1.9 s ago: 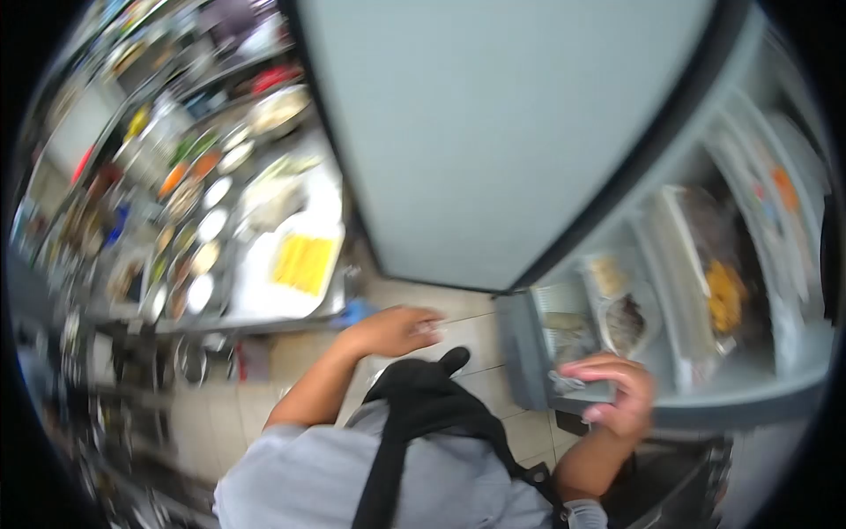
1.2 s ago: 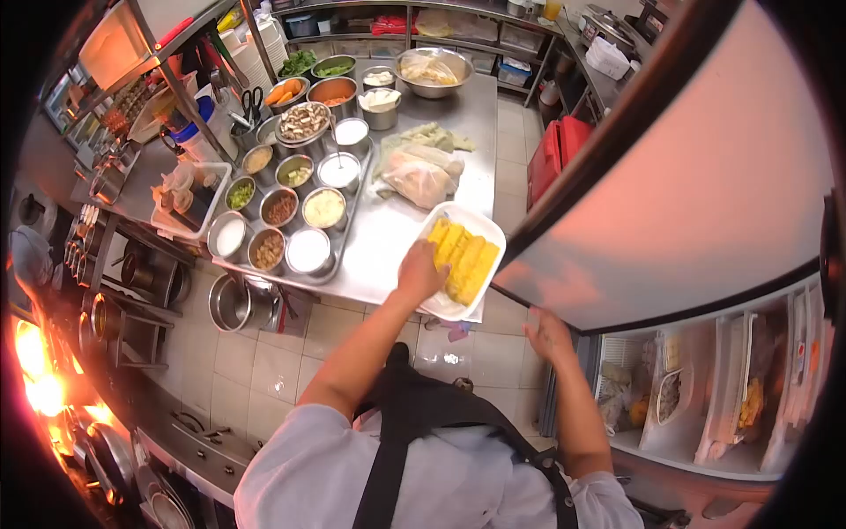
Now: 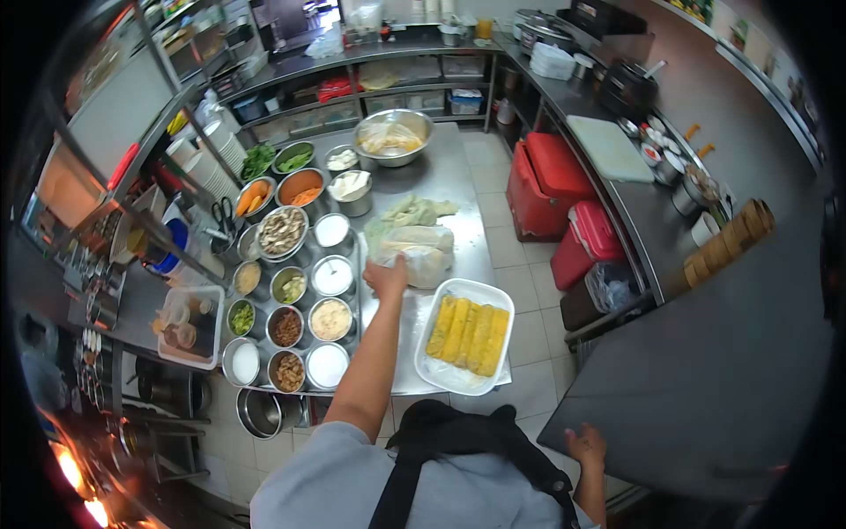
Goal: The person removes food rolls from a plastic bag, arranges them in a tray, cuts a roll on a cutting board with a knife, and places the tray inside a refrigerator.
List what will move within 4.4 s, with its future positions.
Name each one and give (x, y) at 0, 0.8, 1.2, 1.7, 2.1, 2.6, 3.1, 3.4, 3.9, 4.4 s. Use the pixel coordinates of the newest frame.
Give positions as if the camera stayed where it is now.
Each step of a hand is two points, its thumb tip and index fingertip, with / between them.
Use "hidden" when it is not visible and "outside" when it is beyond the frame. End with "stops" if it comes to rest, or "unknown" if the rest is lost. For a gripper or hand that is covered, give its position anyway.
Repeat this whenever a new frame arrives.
refrigerator door: (694, 390) (727, 357) (745, 363) stops
clear plastic bag of rolls: (416, 255) (402, 256) (401, 254) (447, 199) (434, 198) (440, 221) (440, 215) (437, 215) (447, 217) (445, 213)
yellow food roll 1: hidden hidden hidden hidden hidden hidden hidden hidden (446, 231) (467, 247)
yellow food roll 2: hidden hidden hidden hidden hidden hidden hidden hidden (450, 239) (470, 258)
left hand: (401, 256)/(371, 260) (386, 261)/(383, 272) (368, 260)/(371, 260) (421, 183)/(428, 194) (407, 202)/(420, 204) (395, 248)/(400, 249) (458, 201)/(447, 216) (445, 200)/(434, 235) (456, 228)/(447, 235) (453, 255)/(452, 256)
right hand: (568, 434)/(588, 424) (645, 440)/(649, 443) (630, 322)/(629, 317) (496, 189)/(483, 174) (453, 206)/(449, 203) (479, 189)/(478, 188) (455, 189)/(442, 184) (458, 188)/(439, 185) (429, 196)/(418, 195) (463, 240)/(459, 250)

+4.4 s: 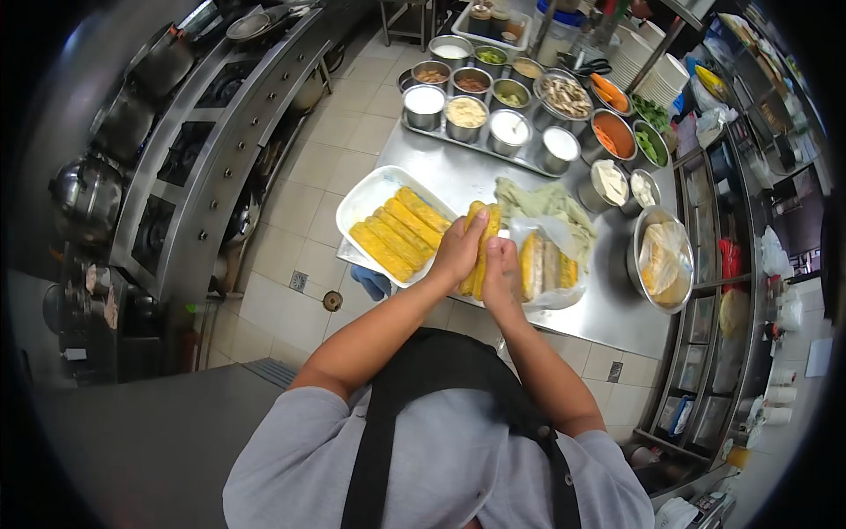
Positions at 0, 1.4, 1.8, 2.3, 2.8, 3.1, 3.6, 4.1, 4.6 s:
yellow food roll 1: (486, 249) (419, 229) (408, 230) (414, 214) (394, 201) (403, 216) (406, 261) (410, 240) (501, 259)
yellow food roll 2: (472, 246) (401, 232) (393, 236) (397, 219) (375, 207) (385, 220) (383, 267) (394, 251) (486, 251)
left hand: (479, 220)/(483, 231) (402, 195)/(398, 200) (387, 202)/(390, 208) (383, 205)/(389, 201) (394, 221)/(395, 210) (403, 245)/(399, 225) (409, 303)/(406, 262) (391, 229)/(395, 215) (507, 268)/(497, 254)
right hand: (492, 238)/(488, 242) (401, 210)/(408, 191) (398, 218)/(405, 199) (398, 195)/(404, 181) (396, 245)/(407, 237) (402, 263)/(408, 253) (412, 309)/(408, 275) (424, 282)/(423, 249) (479, 278)/(512, 246)

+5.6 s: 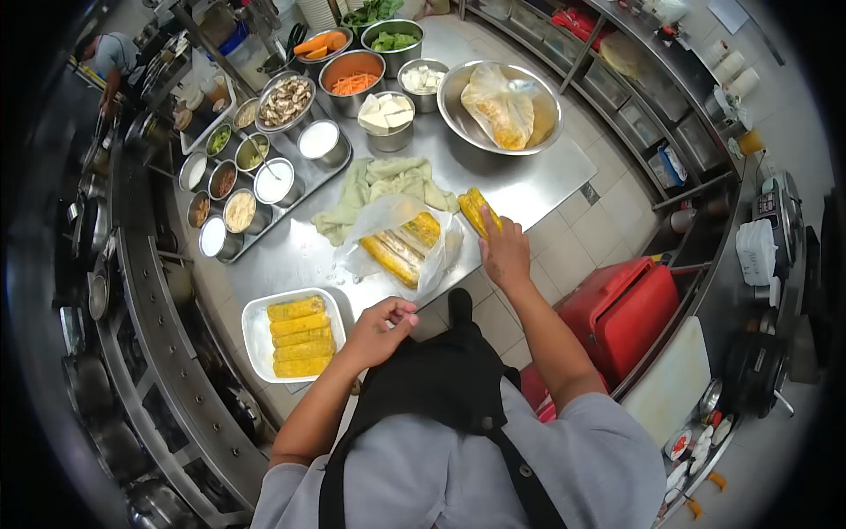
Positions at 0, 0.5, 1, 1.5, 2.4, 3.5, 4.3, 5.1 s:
yellow food roll 1: (485, 212) (436, 239) (327, 323) (286, 358) (294, 274) (289, 308) stops
yellow food roll 2: (473, 217) (417, 250) (307, 340) (271, 380) (252, 389) (298, 334) (289, 332) (289, 332)
left hand: (413, 318)/(414, 309) (403, 215)/(406, 215) (271, 310)/(275, 312) (225, 363)/(235, 361) (214, 392)/(220, 388) (266, 330)/(270, 340) (370, 303)/(376, 302) (435, 252)/(451, 228)
right hand: (483, 240)/(492, 205) (434, 277)/(448, 232) (290, 321)/(289, 308) (235, 375)/(239, 358) (238, 268)/(245, 276) (308, 339)/(311, 320) (413, 253)/(416, 226) (468, 245)/(461, 229)

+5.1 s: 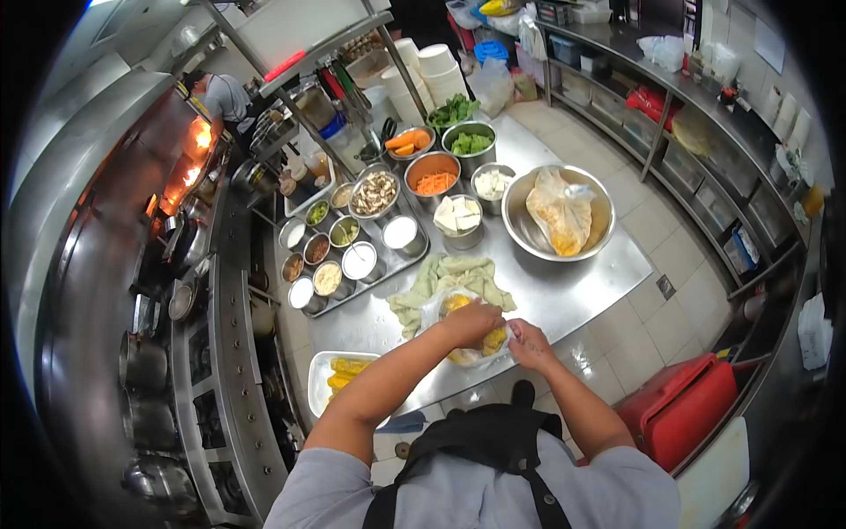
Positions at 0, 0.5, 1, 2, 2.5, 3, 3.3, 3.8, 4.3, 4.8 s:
clear plastic bag of rolls: (473, 331) (468, 344) (475, 314) (488, 318) stops
yellow food roll 3: hidden hidden (451, 310) (440, 338) (449, 338) (400, 365) (361, 381) (340, 407) (349, 409) (314, 394)
yellow food roll 4: hidden hidden (440, 314) (430, 341) (439, 347) (393, 370) (353, 387) (336, 414) (344, 416) (310, 403)
yellow food roll 5: hidden hidden hidden hidden (477, 334) (453, 339) (439, 341) stops
yellow food roll 6: hidden hidden hidden hidden (469, 340) (441, 347) (425, 351) stops
yellow food roll 7: hidden hidden hidden hidden (460, 347) (428, 356) (409, 360) stops
left hand: (482, 344)/(500, 324) (482, 322)/(477, 300) (427, 287)/(429, 283) (431, 327)/(435, 312) (422, 319)/(422, 322) (387, 366)/(366, 337) (337, 378)/(331, 361) (307, 387)/(317, 388) (315, 388)/(315, 386) (290, 387)/(294, 381)
right hand: (513, 341)/(510, 326) (489, 315)/(492, 306) (450, 316)/(473, 296) (434, 335)/(446, 312) (453, 325)/(459, 308) (382, 319)/(383, 331) (341, 371)/(346, 363) (321, 398)/(323, 387) (325, 405)/(325, 391) (323, 407)/(327, 397)

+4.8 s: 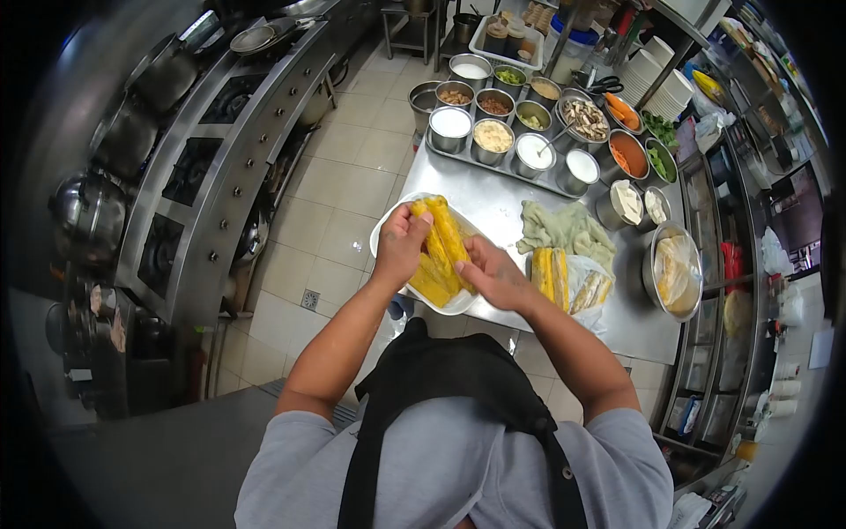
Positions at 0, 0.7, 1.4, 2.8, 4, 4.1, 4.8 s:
yellow food roll 3: (452, 243) (438, 258) (452, 298) (438, 264) (435, 252) stops
yellow food roll 4: (435, 249) (417, 261) (434, 297) (423, 272) (429, 266) stops
yellow food roll 5: (560, 280) (560, 280) (560, 280) (560, 280) (573, 282) (574, 278) (601, 281)
yellow food roll 6: (549, 279) (549, 279) (549, 279) (549, 279) (564, 278) (565, 274) (513, 245)
yellow food roll 7: (538, 276) (538, 276) (538, 276) (538, 276) (554, 274) (555, 270) (502, 253)
left hand: (432, 215)/(432, 210) (445, 288)/(433, 261) (452, 327)/(457, 299) (416, 264)/(398, 246) (572, 278)/(561, 260) (581, 272)/(571, 257) (505, 212)/(505, 214)
right hand: (457, 266)/(456, 255) (448, 304)/(449, 272) (455, 342)/(452, 310) (468, 299)/(472, 285) (583, 282)/(595, 275) (579, 272)/(583, 269) (619, 256)/(614, 259)

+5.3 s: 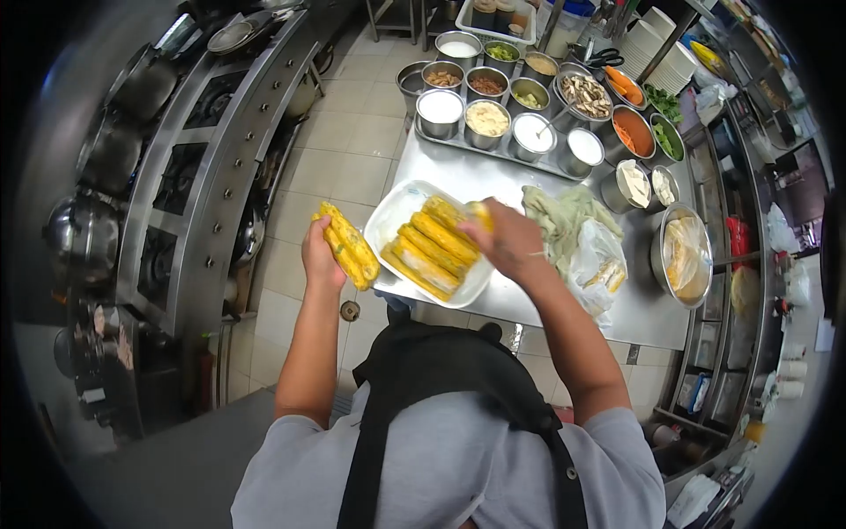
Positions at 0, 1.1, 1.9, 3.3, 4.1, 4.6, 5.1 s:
clear plastic bag of rolls: (598, 271) (598, 271) (598, 271) (598, 271) (593, 271) (572, 279) (568, 266)
yellow food roll 6: (353, 241) (379, 238) (443, 231) stops
yellow food roll 7: (341, 251) (356, 228) (360, 215) (400, 202) (411, 206) stops
yellow food rolls stuck together: (607, 275) (607, 275) (607, 275) (607, 275) (613, 274) (585, 272) (564, 243)
left hand: (327, 219)/(335, 217) (363, 193)/(364, 193) (380, 180)/(380, 176) (391, 221)/(389, 194) (586, 303)/(592, 297) (594, 271)/(586, 253) (564, 233)/(555, 219)
right hand: (464, 227)/(486, 217) (363, 207)/(381, 213) (422, 241)/(435, 221) (533, 262)/(548, 247) (594, 280)/(622, 279) (578, 287)/(595, 273) (597, 280)/(596, 283)

